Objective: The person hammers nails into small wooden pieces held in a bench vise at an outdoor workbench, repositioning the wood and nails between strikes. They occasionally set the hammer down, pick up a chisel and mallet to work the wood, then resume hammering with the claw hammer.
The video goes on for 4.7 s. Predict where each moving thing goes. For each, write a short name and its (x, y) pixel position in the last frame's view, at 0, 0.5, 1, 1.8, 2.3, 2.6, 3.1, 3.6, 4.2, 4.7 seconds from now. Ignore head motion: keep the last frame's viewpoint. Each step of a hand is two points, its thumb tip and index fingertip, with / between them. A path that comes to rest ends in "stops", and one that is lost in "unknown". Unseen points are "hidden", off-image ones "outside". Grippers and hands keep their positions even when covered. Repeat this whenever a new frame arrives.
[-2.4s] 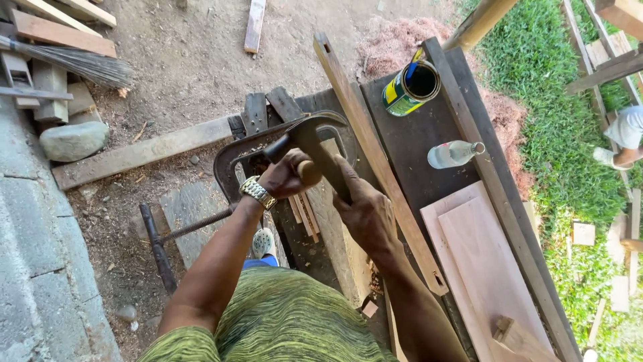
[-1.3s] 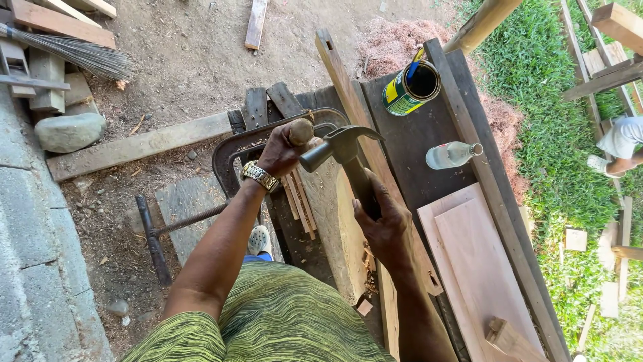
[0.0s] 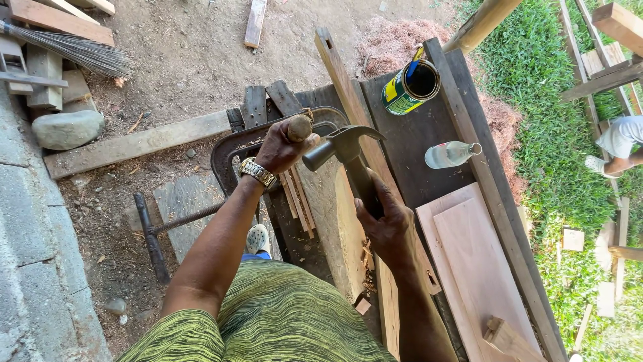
claw hammer: (353, 163) (346, 150) (333, 143) (311, 157) (315, 162) (314, 167) (337, 178) (364, 174) (364, 171) (343, 158)
left hand: (318, 139)/(308, 137) (318, 150)/(314, 141) (316, 154)/(309, 146) (306, 157)/(306, 144) (298, 164)/(295, 141) (303, 166)/(303, 144) (317, 141)/(305, 139) (327, 146)/(314, 144) (326, 148)/(313, 147) (323, 160)/(316, 152)
right hand: (357, 202)/(371, 170) (351, 193)/(365, 158) (347, 189)/(357, 148) (340, 202)/(341, 161) (336, 203)/(343, 160) (341, 203)/(341, 164) (350, 214)/(366, 204) (362, 204)/(374, 204) (364, 202)/(378, 199) (354, 191)/(363, 190)

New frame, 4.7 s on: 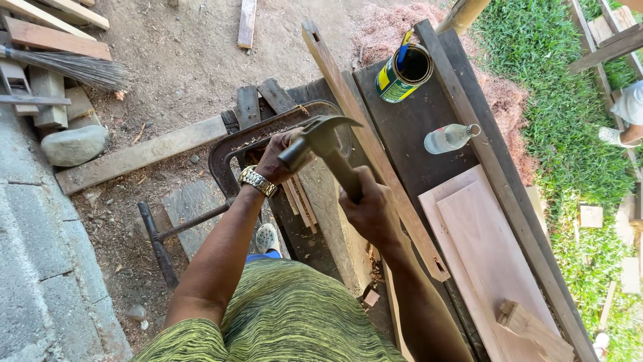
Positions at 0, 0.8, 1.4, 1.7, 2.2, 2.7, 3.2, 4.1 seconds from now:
claw hammer: (331, 154) (307, 165) (304, 165) (307, 165) (335, 164) (342, 166) stops
left hand: (314, 157)/(307, 149) (289, 165)/(298, 150) (297, 162)/(295, 153) (302, 164)/(300, 151) (310, 152)/(309, 142) (313, 148)/(305, 149) stops
right hand: (344, 187)/(354, 185) (332, 199)/(342, 183) (335, 196)/(339, 184) (334, 198)/(341, 187) (354, 204)/(358, 191) (356, 203)/(362, 194) stops

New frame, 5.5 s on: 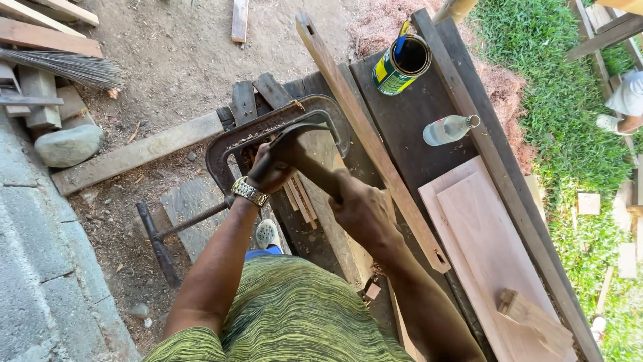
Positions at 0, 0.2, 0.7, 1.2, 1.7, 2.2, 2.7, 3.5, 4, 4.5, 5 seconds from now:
claw hammer: (300, 161) (294, 162) (296, 164) (301, 170) (328, 167) (336, 169) (337, 167) (331, 164) (317, 168) (314, 177) (331, 198)
wooden-handled chisel: hidden hidden hidden hidden (285, 141) (287, 145) (290, 145) (290, 152) (287, 156) (284, 161) (280, 165)
left hand: (284, 145)/(294, 143) (298, 163)/(298, 151) (299, 164)/(298, 154) (297, 165)/(293, 151) (302, 145)/(294, 145) (309, 149)/(301, 148) (309, 151)/(301, 150) (310, 165)/(306, 156) (307, 166)/(303, 160) (297, 170)/(294, 155) (303, 169)/(298, 161)
right hand: (333, 194)/(341, 182) (334, 201)/(339, 187) (336, 199)/(340, 188) (335, 201)/(339, 190) (351, 208)/(355, 195) (353, 205)/(358, 195) (352, 203)/(360, 193) (349, 200)/(354, 190) (340, 200)/(343, 186) stops

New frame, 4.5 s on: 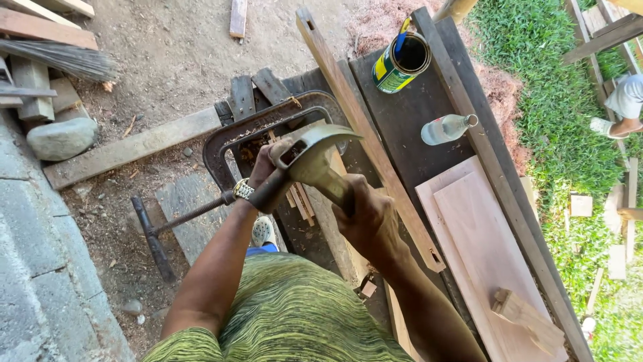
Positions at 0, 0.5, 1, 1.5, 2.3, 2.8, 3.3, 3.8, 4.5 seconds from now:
claw hammer: (314, 172) (332, 194) (306, 167) (338, 169) (348, 170) (341, 166) (321, 167) (308, 179) (303, 173)
wooden-handled chisel: (283, 155) (280, 159) (273, 142) (266, 124) (293, 148) (294, 155) hidden hidden hidden
left hand: (297, 165)/(293, 150) (303, 164)/(298, 156) (303, 167)/(299, 158) (299, 133)/(292, 140) (316, 153)/(307, 149) (313, 167)/(308, 159) (310, 170)/(304, 164) (301, 173)/(303, 163) (299, 168)/(299, 161)
right hand: (337, 199)/(344, 186) (339, 201)/(348, 186) (336, 201)/(342, 189) (354, 208)/(361, 197) (357, 207)/(364, 197) (354, 203)/(361, 192) (346, 203)/(351, 192) (341, 208)/(346, 194) (339, 204)/(343, 198)

